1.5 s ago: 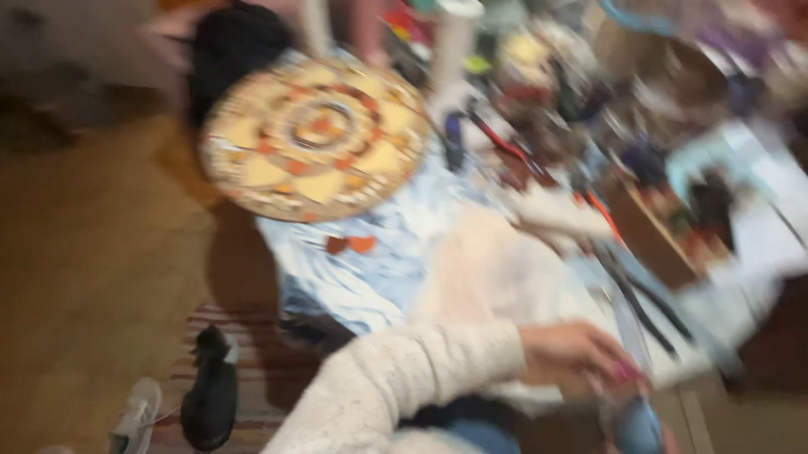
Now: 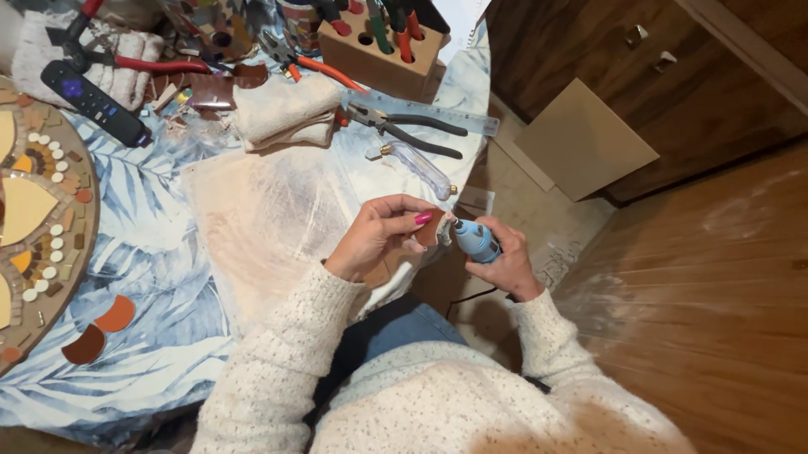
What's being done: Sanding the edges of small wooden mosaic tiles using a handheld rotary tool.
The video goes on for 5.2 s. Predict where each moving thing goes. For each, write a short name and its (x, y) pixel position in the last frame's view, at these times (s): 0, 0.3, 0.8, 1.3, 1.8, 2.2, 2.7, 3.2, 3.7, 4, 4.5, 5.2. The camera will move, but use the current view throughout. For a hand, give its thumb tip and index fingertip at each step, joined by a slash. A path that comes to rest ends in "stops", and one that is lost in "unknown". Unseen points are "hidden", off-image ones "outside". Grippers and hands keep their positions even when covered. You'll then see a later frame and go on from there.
light blue rotary tool: (477, 241) (476, 243) (475, 242) (477, 244) (478, 244) (476, 244) (477, 244) (475, 248) (472, 255) (472, 258) (472, 256) (481, 244)
right hand: (466, 257)/(475, 224) (465, 259)/(474, 224) (465, 259)/(471, 226) (465, 261)/(471, 228) (465, 261)/(472, 228) (465, 261)/(472, 228) (466, 261)/(472, 228) (466, 264)/(469, 231) (465, 273)/(464, 238) (464, 274)/(463, 242) (463, 274)/(463, 240) (467, 263)/(473, 230)

